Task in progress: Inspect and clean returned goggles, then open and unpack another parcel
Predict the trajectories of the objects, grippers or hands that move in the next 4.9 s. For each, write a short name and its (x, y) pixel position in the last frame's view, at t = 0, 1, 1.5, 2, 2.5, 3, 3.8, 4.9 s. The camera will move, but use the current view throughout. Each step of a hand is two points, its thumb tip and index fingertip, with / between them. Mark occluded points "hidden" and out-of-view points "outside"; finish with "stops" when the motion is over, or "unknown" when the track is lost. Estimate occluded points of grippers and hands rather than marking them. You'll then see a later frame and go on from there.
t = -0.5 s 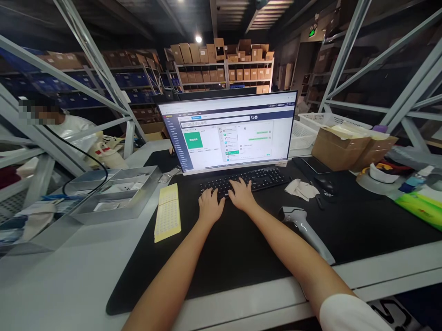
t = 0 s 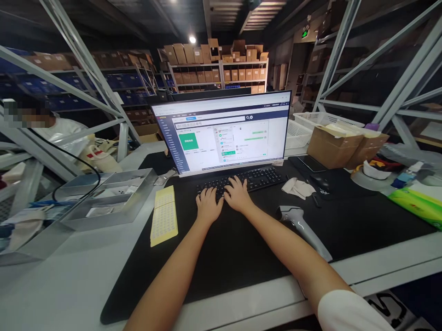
right hand: (225, 193)/(224, 190) (230, 191)/(229, 179) (228, 191)/(227, 185) (227, 191)/(227, 185) (225, 191)/(226, 182) (224, 191)/(224, 182) stops

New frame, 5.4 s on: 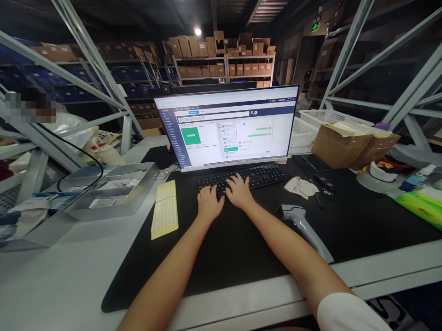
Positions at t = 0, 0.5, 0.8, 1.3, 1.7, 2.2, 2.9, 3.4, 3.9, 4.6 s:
right hand: (227, 188)/(226, 180) (227, 189)/(225, 186) (231, 188)/(231, 185) (228, 188)/(228, 180) (225, 189)/(224, 184) (233, 186)/(233, 175) (223, 191)/(222, 185) (227, 186)/(229, 177) (237, 180)/(244, 173) (234, 182)/(240, 173)

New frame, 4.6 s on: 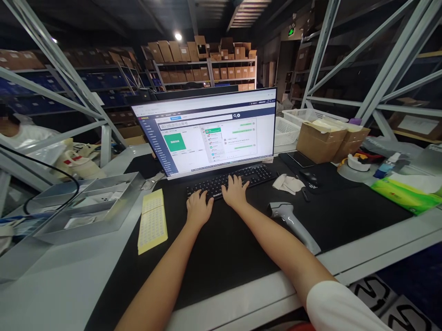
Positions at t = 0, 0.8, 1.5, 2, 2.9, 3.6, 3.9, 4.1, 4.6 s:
right hand: (224, 185)/(229, 175) (223, 190)/(220, 187) (220, 190)/(219, 186) (217, 191)/(218, 184) (232, 180)/(235, 173) (212, 194)/(215, 185) (213, 192)/(216, 184) (214, 190)/(218, 184) (231, 179)/(235, 174)

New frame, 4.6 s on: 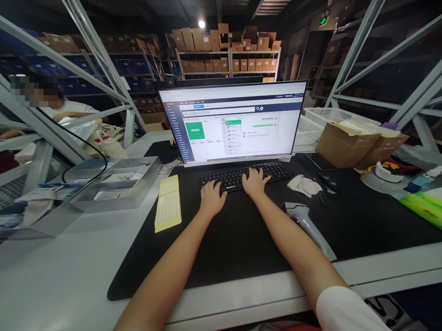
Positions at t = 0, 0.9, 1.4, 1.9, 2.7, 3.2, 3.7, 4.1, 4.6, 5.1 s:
right hand: (246, 174)/(250, 169) (226, 185)/(229, 177) (227, 183)/(232, 176) (233, 183)/(234, 174) (226, 186)/(226, 177) (230, 182)/(232, 182) (234, 184)/(233, 177) stops

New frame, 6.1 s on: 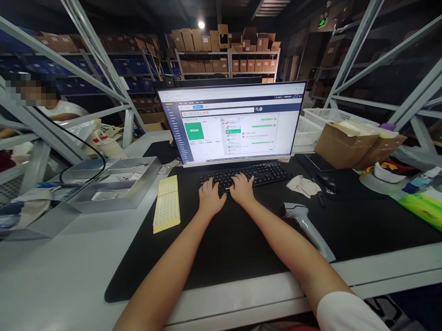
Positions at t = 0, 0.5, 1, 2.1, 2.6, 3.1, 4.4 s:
right hand: (233, 185)/(230, 179) (232, 184)/(230, 183) (231, 185)/(229, 174) (234, 181)/(236, 174) (240, 178)/(245, 173) (244, 174)/(249, 170) (233, 180)/(233, 173)

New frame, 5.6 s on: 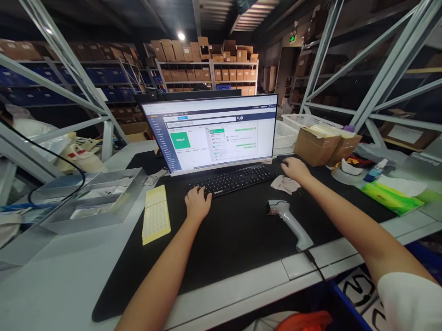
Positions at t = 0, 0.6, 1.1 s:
black computer mouse: (287, 164) (305, 175) (301, 176)
right hand: (280, 168)/(279, 165) (301, 176)/(302, 170) (300, 178)/(299, 172)

